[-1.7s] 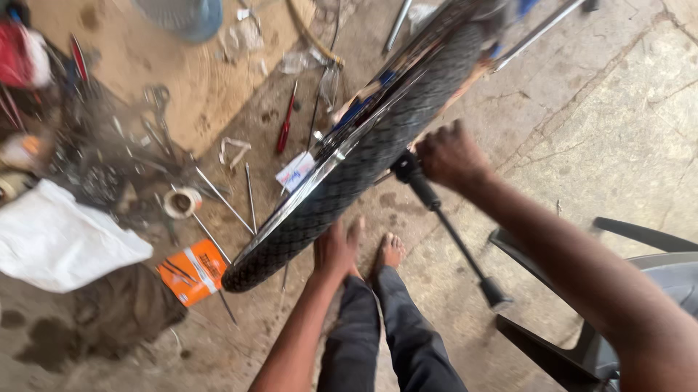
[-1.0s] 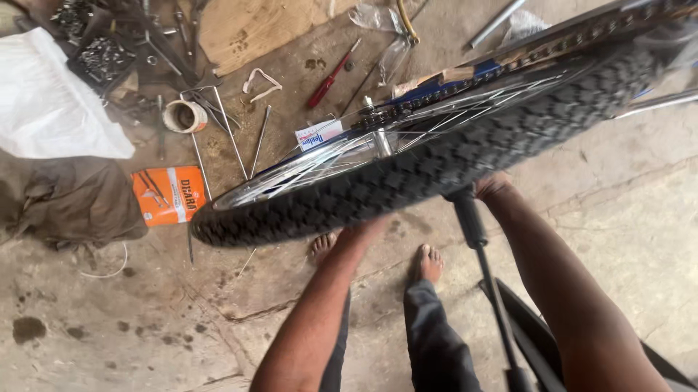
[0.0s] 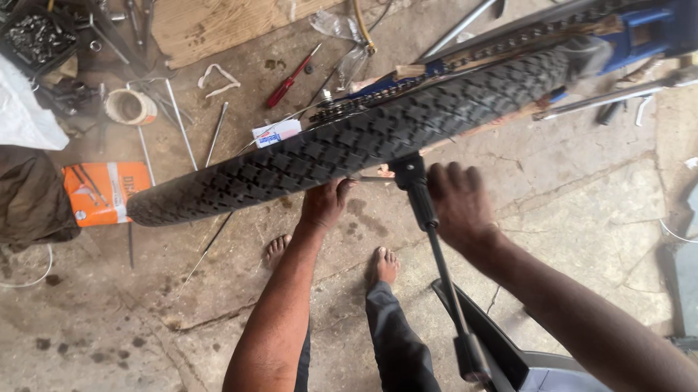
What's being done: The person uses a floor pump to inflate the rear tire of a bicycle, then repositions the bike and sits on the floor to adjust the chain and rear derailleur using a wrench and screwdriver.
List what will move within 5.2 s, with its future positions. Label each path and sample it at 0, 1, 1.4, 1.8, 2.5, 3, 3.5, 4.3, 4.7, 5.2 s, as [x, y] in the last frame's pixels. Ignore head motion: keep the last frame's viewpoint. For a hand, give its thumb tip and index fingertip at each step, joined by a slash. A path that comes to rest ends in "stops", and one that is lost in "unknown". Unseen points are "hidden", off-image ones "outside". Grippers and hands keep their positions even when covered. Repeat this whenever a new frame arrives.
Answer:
silver ring wrench: [393, 181] [387, 187] [387, 197] [387, 206] [380, 195] [375, 187] [374, 194] [373, 204] stops
left hand: [353, 183]/[345, 166] [348, 193]/[340, 166] [348, 204]/[346, 180] [350, 211]/[346, 184] [341, 195]/[336, 174] [338, 193]/[336, 170] [334, 196]/[329, 178] [335, 198]/[331, 174] [327, 199]/[324, 189] [330, 200]/[330, 197]
right hand: [444, 205]/[424, 180] [432, 188]/[447, 195] [436, 199]/[450, 200] [412, 201]/[421, 193] [425, 177]/[426, 165] [417, 184]/[433, 192] [423, 192]/[431, 198] [408, 213]/[422, 219] [403, 219]/[416, 224] [416, 215]/[422, 222]

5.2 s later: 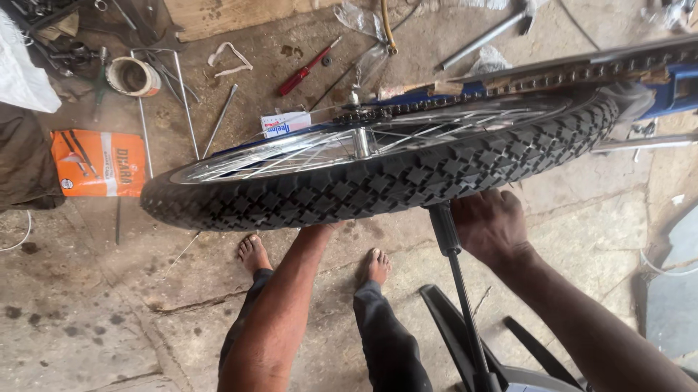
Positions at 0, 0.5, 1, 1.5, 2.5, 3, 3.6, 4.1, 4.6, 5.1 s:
silver ring wrench: [411, 190] [411, 186] [411, 182] [410, 174] [408, 159] [405, 148] [401, 136] [403, 138] stops
left hand: [364, 187]/[362, 185] [374, 192]/[366, 173] [375, 180]/[362, 160] [374, 184]/[371, 171] [362, 161]/[356, 146] [367, 157]/[364, 142] [363, 138]/[348, 109] [359, 157]/[357, 147] [372, 163]/[369, 145] [366, 153]/[352, 127]
right hand: [459, 203]/[464, 210] [448, 189]/[447, 182] [454, 190]/[464, 190] [457, 180]/[471, 188] [445, 167]/[460, 168] [449, 138]/[459, 143] [441, 146]/[447, 143] [436, 145]/[451, 161] [432, 142]/[448, 138] [442, 160]/[449, 158]

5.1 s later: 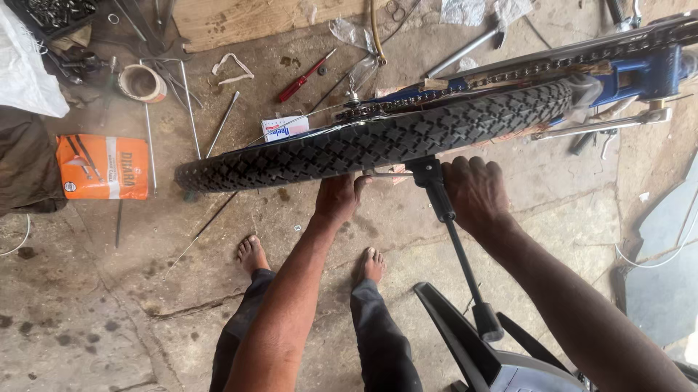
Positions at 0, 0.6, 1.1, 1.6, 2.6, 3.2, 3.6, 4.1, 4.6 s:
silver ring wrench: [407, 175] [415, 199] [421, 217] outside outside outside outside [651, 3] outside
left hand: [367, 186]/[354, 162] [362, 198]/[360, 201] [352, 204]/[350, 189] [398, 164]/[387, 142] [388, 98]/[384, 86] outside outside outside unknown
right hand: [442, 192]/[448, 189] [430, 201]/[454, 208] [448, 213]/[469, 224] [557, 387]/outside outside/[577, 9] outside outside outside/[537, 52] [582, 13]/[618, 68]

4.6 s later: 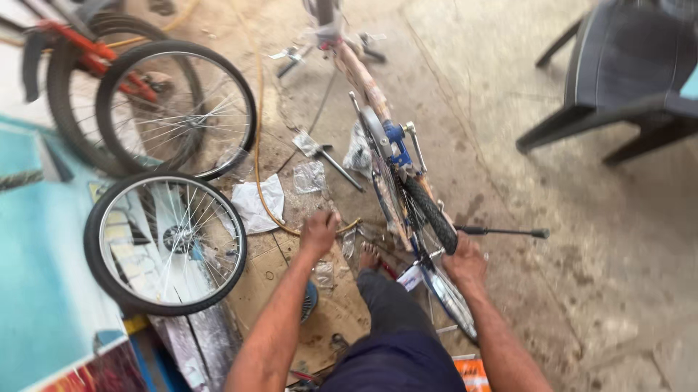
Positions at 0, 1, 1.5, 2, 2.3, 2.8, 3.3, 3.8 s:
blue bicycle in protective wrapping: [393, 147] [394, 180] [385, 189] [388, 163] [384, 159] [385, 154] [387, 152] [384, 159]
silver ring wrench: [447, 218] [456, 211] [450, 205] [450, 203] [444, 202] [451, 206] [449, 206] [444, 205]
left hand: [337, 217]/[334, 217] [362, 72]/[363, 76] [379, 194]/[382, 189] [358, 94]/[362, 93] [356, 82]/[353, 78] [351, 136]/[364, 138] [383, 89]/[380, 65] [400, 91]/[398, 70]
right hand: [449, 256]/[456, 237] [453, 232]/[466, 219] [446, 227]/[462, 214] [446, 221]/[456, 210] [443, 225]/[456, 213] [446, 224]/[457, 218] [446, 223]/[458, 216] [440, 230]/[458, 214]

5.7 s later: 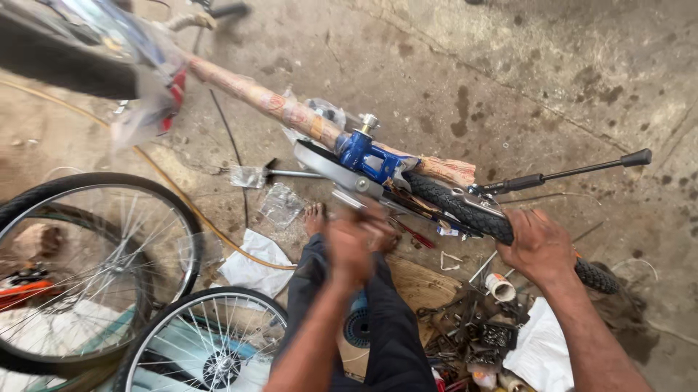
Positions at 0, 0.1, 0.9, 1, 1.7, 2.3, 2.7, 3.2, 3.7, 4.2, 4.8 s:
blue bicycle in protective wrapping: [354, 152] [359, 158] [341, 155] [338, 143] [343, 151] [347, 135] [367, 115] [425, 40] outside outside [340, 14]
silver ring wrench: [483, 207] [490, 209] [471, 244] [474, 239] [507, 144] [504, 153] [502, 159] [662, 117] [624, 106] hidden hidden
left hand: [373, 234]/[358, 217] [300, 200]/[280, 182] [272, 90]/[263, 106] [275, 98]/[263, 111] [236, 94]/[242, 101] [246, 89]/[255, 98] [236, 53]/[250, 62] outside outside outside outside
right hand: [502, 236]/[507, 215] [502, 244]/[511, 219] [476, 253]/[496, 253] [475, 249]/[497, 246] [490, 150]/[489, 153] [448, 164]/[448, 177] [489, 156]/[487, 163] [642, 108]/[627, 116] [662, 88]/[659, 86] [583, 85]/[578, 86] [540, 93]/[535, 98]

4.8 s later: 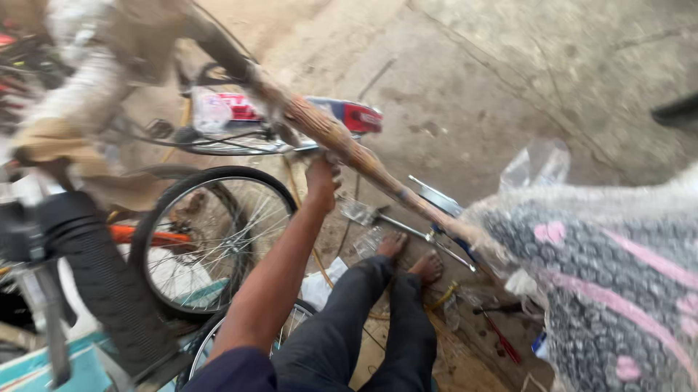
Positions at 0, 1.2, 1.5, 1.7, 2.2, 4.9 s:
blue bicycle in protective wrapping: [425, 212] [492, 259] [547, 285] [580, 306] [590, 341] [503, 298]
silver ring wrench: hidden [559, 386] outside outside outside [494, 337]
left hand: [328, 152]/[329, 148] [352, 296]/[324, 255] [356, 293]/[332, 255] [339, 311]/[320, 270] [382, 376]/[383, 361] [511, 321]/[510, 322]
right hand: [563, 313]/[560, 312] [600, 372]/[592, 371] outside outside outside [499, 351]/[498, 344]

